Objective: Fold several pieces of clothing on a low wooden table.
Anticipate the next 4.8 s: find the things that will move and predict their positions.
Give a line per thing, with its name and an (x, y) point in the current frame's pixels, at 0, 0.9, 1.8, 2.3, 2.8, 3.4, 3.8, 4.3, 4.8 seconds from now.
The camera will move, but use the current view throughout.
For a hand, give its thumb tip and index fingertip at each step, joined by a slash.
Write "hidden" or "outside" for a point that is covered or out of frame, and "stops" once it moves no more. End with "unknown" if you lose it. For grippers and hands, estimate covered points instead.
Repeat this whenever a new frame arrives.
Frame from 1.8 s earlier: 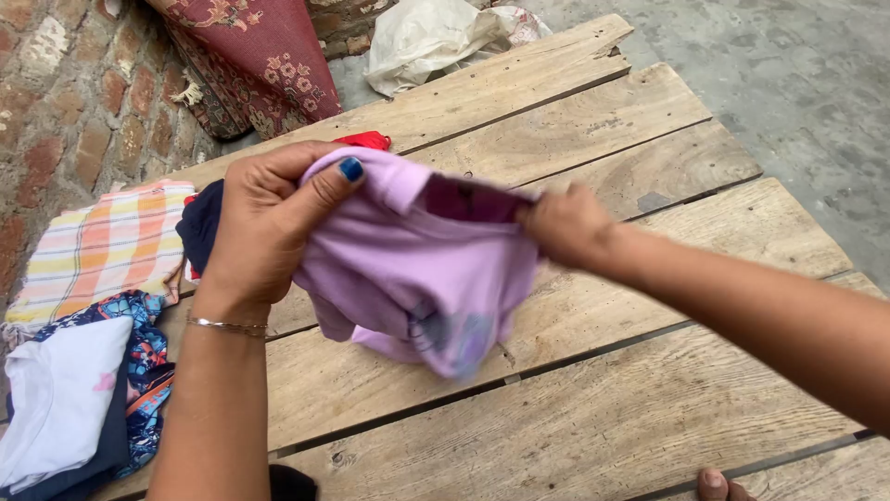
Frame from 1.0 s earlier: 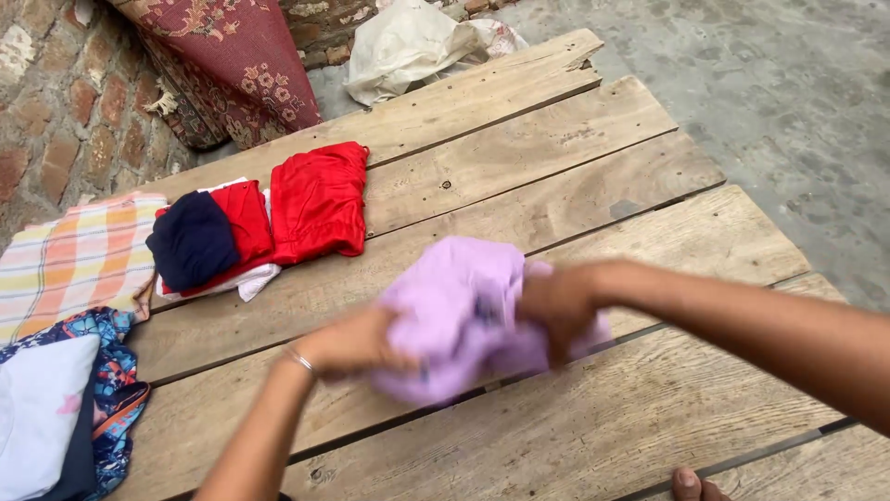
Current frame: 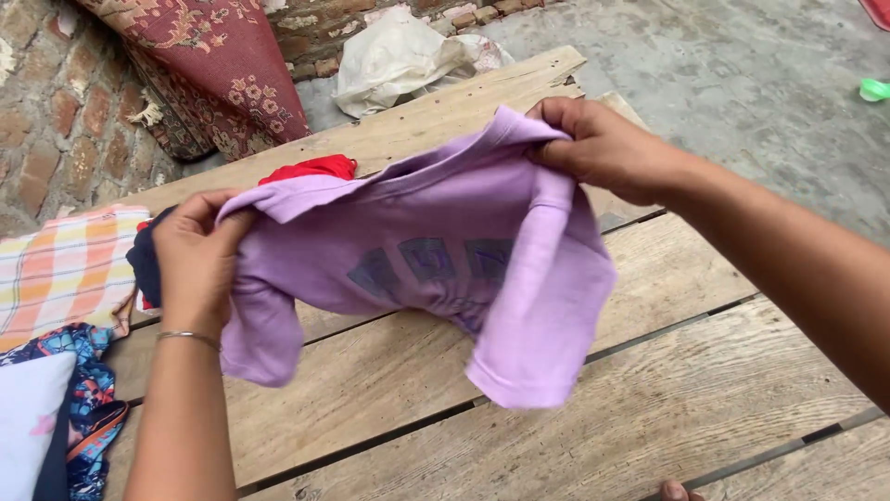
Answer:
lilac printed T-shirt: (431, 264) (426, 296) (394, 284) (450, 298) (444, 301) (450, 304) (474, 343) (480, 354) (481, 339)
left hand: (247, 207)/(247, 196) (188, 203)/(218, 199) (202, 223)/(220, 213) (317, 374)/(314, 361) (384, 441)/(386, 423) (363, 466)/(373, 454) (332, 479)/(325, 476) (319, 300)/(291, 295) (295, 266)/(293, 263)
right hand: (530, 161)/(518, 150) (514, 152)/(484, 145) outside/(289, 483) (494, 385)/(474, 354) (535, 324)/(531, 314) (557, 335)/(554, 325) (571, 432)/(576, 430) (464, 256)/(454, 236) (454, 245)/(454, 240)

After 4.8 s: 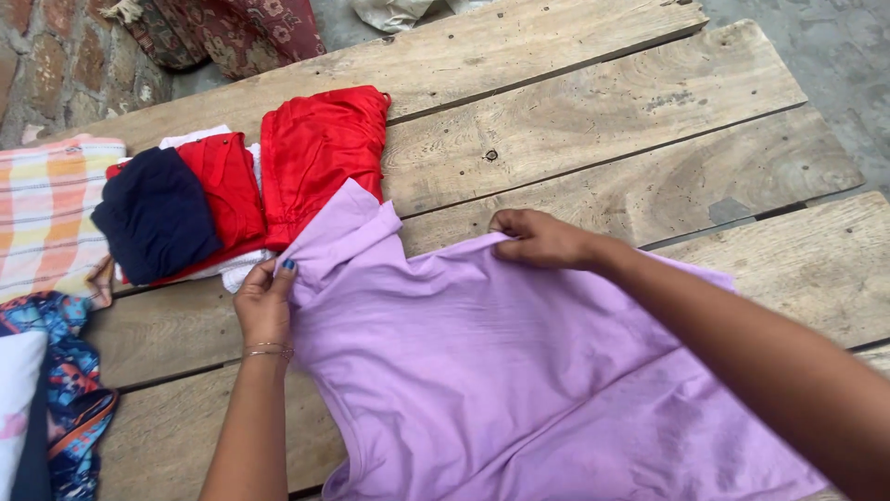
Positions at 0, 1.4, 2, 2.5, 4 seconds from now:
lilac printed T-shirt: (528, 376) (486, 282) (504, 287) (497, 274) (502, 283)
left hand: (296, 267)/(294, 263) (229, 423)/(243, 420) (473, 424)/(467, 411) (530, 382)/(523, 369) (638, 301)/(641, 297)
right hand: (502, 257)/(500, 247) (699, 396)/(665, 354) (657, 313)/(641, 267) (624, 257)/(635, 248) (708, 343)/(683, 291)

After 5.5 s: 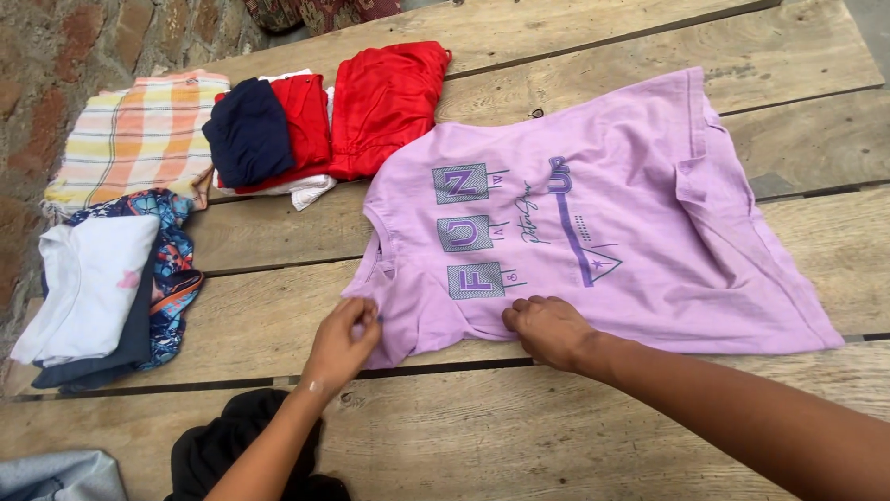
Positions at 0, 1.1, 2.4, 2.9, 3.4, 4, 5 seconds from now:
left hand: (376, 324)/(372, 318) (415, 473)/(387, 408) (377, 440)/(379, 423) (383, 380)/(383, 328) (344, 370)/(368, 319) (325, 360)/(367, 319) (332, 360)/(368, 322)
right hand: (529, 336)/(518, 324) (439, 462)/(445, 446) (479, 401)/(460, 375) (457, 373)/(432, 345) (442, 370)/(433, 330) (397, 422)/(373, 357) (404, 437)/(385, 372)

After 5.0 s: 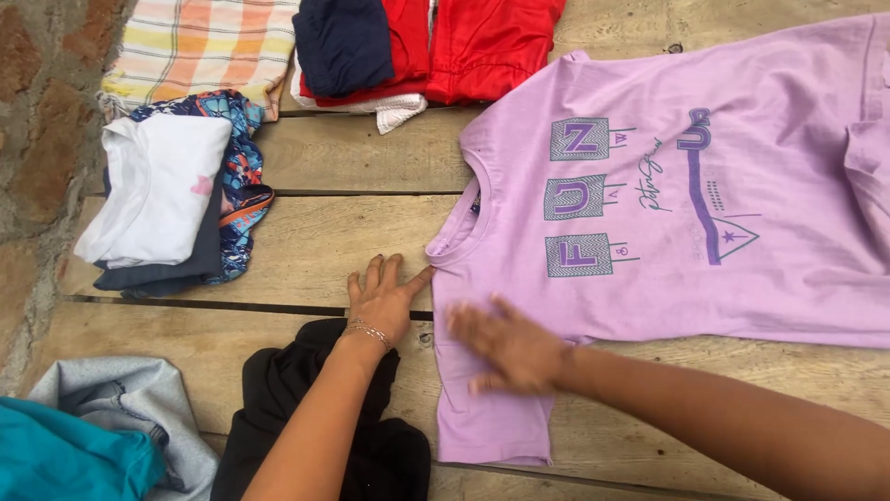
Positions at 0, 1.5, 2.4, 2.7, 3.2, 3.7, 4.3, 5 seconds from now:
lilac printed T-shirt: (674, 195) (678, 194) (675, 189) (671, 191) (669, 208) (644, 224) (624, 199) (624, 201)
left hand: (393, 305)/(433, 271) (433, 302)/(440, 301) (416, 356)/(457, 323) (416, 347)/(437, 325) (463, 233)/(453, 222) (488, 179)/(431, 152) (557, 184)/(544, 150) (575, 210)/(563, 173)
right hand: (470, 392)/(450, 325) (492, 385)/(478, 368) (535, 374)/(498, 331) (532, 374)/(497, 332) (562, 323)/(549, 303) (667, 206)/(664, 175) (832, 180)/(820, 146) (819, 141)/(836, 117)

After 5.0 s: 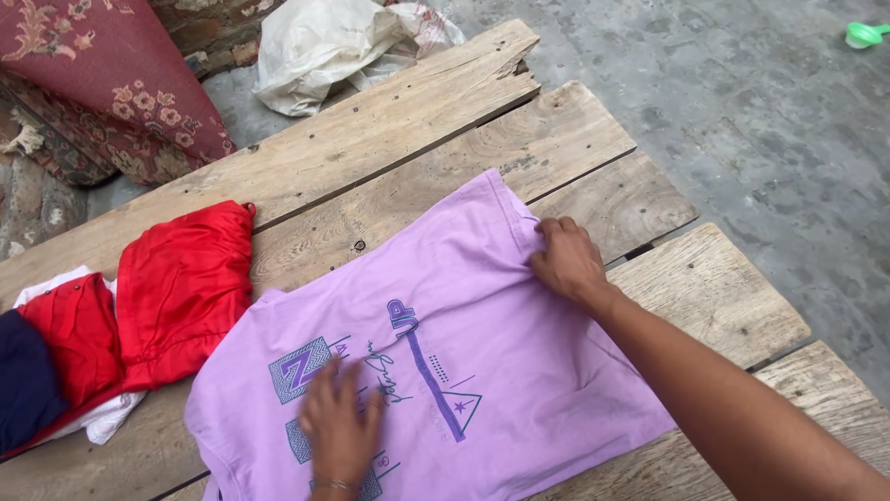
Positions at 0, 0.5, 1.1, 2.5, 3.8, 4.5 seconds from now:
lilac printed T-shirt: (417, 369) (428, 368) (436, 379) outside (498, 353) (502, 335)
left hand: (379, 394)/(353, 363) (268, 371)/(205, 347) (361, 491)/(355, 491) outside outside outside
right hand: (540, 254)/(544, 228) (443, 272)/(424, 233) (432, 294)/(399, 248) (661, 418)/(613, 378) outside/(734, 484) outside

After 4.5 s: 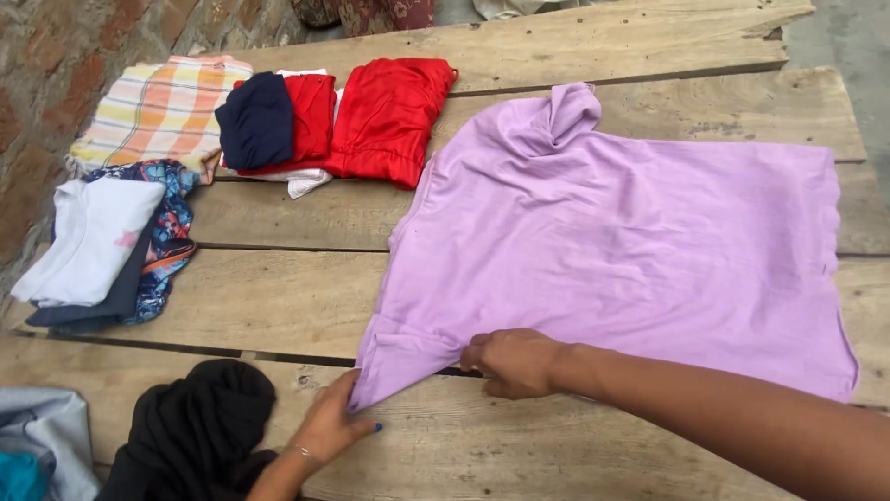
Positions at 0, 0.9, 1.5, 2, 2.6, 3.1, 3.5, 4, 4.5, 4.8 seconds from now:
lilac printed T-shirt: (605, 244) (562, 283) (545, 289) (560, 267) (574, 275) (588, 294) (584, 284) (596, 292) (603, 285) (605, 285)
left hand: (373, 420)/(359, 366) (372, 487)/(398, 474) (460, 434)/(461, 416) (556, 412)/(563, 374) (533, 436)/(548, 409) (475, 419)/(476, 396) (361, 333)/(352, 336) (362, 337)/(360, 332) (385, 395)/(377, 385) (376, 383)/(372, 378)
right hand: (494, 391)/(473, 366) (482, 450)/(467, 427) (726, 432)/(754, 391) (783, 432)/(795, 385) (724, 460)/(714, 424) (739, 468)/(732, 445) (559, 428)/(548, 406) outside/(404, 491) (474, 428)/(458, 413) (477, 428)/(465, 415)

